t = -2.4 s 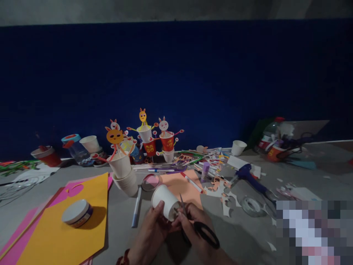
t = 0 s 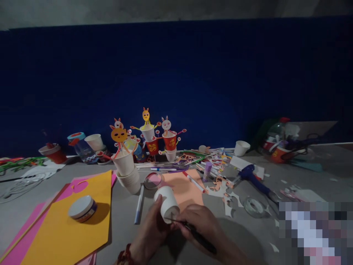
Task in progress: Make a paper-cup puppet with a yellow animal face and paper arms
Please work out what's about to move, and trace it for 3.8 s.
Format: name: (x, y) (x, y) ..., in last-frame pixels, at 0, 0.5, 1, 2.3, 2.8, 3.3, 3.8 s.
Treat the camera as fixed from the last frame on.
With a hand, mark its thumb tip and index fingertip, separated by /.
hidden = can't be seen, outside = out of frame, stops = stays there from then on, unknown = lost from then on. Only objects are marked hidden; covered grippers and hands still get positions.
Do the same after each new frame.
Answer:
black-handled scissors: (195, 234) (193, 247) (195, 233) (193, 252) (195, 242) (196, 248) (202, 234)
right hand: (179, 223)/(174, 227) (173, 225)/(175, 235) (176, 221)/(174, 228) (171, 230)/(175, 235) (176, 228)/(175, 232) (176, 232)/(176, 239) (183, 211)/(177, 208)

